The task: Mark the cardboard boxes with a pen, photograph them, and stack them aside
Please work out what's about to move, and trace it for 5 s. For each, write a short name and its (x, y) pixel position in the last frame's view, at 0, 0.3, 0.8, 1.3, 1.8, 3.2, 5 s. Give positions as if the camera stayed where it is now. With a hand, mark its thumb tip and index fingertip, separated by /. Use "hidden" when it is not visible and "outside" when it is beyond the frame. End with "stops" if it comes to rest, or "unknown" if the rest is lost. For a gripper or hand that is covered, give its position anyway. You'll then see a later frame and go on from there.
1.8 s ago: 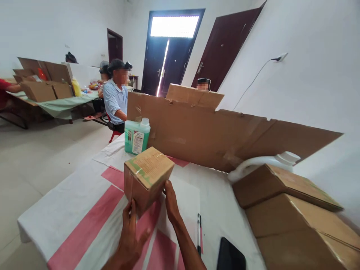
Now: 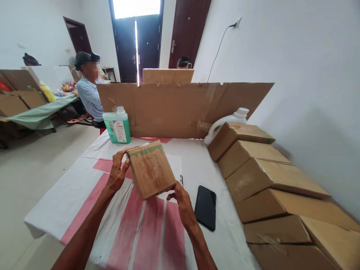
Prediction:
cardboard box with green coconut print: (151, 170) (149, 162) (155, 201) (158, 223) (159, 225) (172, 223) hidden
black and clear pen: (182, 180) (182, 180) (182, 180) (182, 180) (193, 189) (184, 179) (184, 179)
black smartphone: (205, 208) (205, 208) (205, 208) (205, 208) (205, 208) (208, 196) (154, 222)
left hand: (129, 159)/(131, 150) (127, 153)/(128, 146) (141, 181)/(138, 165) (140, 192)/(138, 179) (150, 194)/(149, 180) (157, 199)/(154, 184) unknown
right hand: (176, 185)/(165, 184) (143, 186)/(166, 161) (180, 179)/(161, 183) (185, 197)/(177, 207) (194, 183)/(196, 189) (192, 194)/(197, 193) (169, 208)/(136, 244)

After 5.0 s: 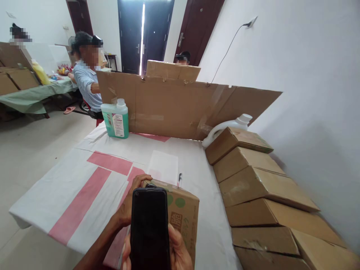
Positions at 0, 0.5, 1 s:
black smartphone: (150, 229) (157, 227) (193, 224)
right hand: (167, 215)/(130, 255) (170, 217)/(139, 216) (203, 213)/(165, 212)

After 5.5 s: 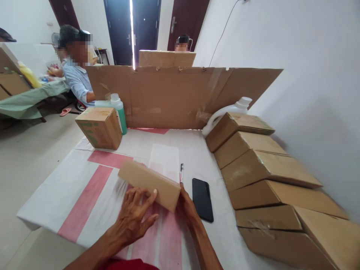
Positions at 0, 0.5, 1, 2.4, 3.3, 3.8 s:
narrow cardboard box with white label: (150, 187) (142, 172) (153, 188) (166, 209) (165, 219) (165, 216)
black and clear pen: (182, 173) (182, 173) (182, 173) (183, 170) (187, 168) (179, 164)
left hand: (154, 214)/(156, 191) (141, 161)/(141, 162) (143, 172)/(143, 184) (164, 175)/(163, 170) (167, 191)/(161, 169) (167, 189)/(163, 169)
right hand: (180, 183)/(165, 184) (175, 175)/(168, 174) (168, 174)/(162, 177) (180, 173)/(182, 179) (182, 167)/(179, 173) (175, 169)/(179, 170)

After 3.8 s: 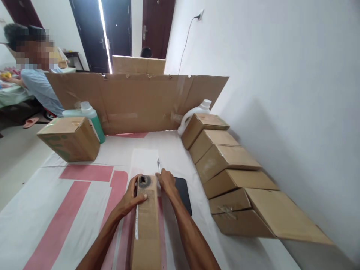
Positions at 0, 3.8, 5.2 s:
narrow cardboard box with white label: (146, 224) (147, 240) (153, 223)
black smartphone: (183, 195) (155, 190) (186, 196)
left hand: (146, 195)/(142, 176) (144, 193)/(141, 177) (135, 188)/(140, 187)
right hand: (156, 172)/(159, 173) (164, 181)/(149, 182) (151, 170)/(145, 181)

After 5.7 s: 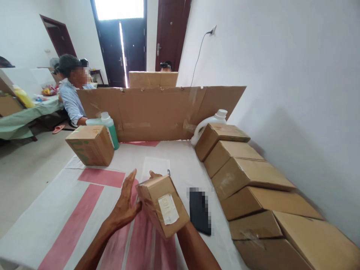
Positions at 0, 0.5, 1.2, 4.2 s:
narrow cardboard box with white label: (159, 205) (155, 182) (94, 169) (84, 159)
plain cardboard box with torn corner: (281, 241) (281, 241) hidden (149, 230)
left hand: (145, 199)/(134, 172) (144, 192)/(141, 181) (99, 185)/(93, 182) (129, 237)/(132, 210)

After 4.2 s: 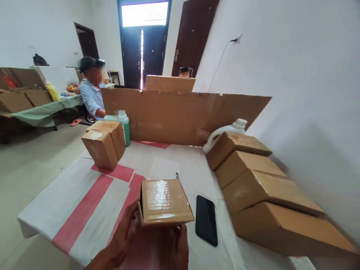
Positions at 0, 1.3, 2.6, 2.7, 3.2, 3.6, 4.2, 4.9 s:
plain cardboard box with torn corner: (163, 210) (152, 190) (163, 179) (164, 182) (157, 194) (151, 212) (151, 213) (152, 206)
black and clear pen: (177, 176) (177, 176) (177, 176) (177, 176) (177, 176) (177, 176) (177, 176) (222, 182)
left hand: (135, 224)/(139, 201) (151, 224)/(150, 194) (148, 163)/(148, 171) (151, 165)/(154, 168) (156, 174)/(155, 161) (157, 188)/(155, 179) (156, 188)/(155, 183) (153, 174)/(160, 178)

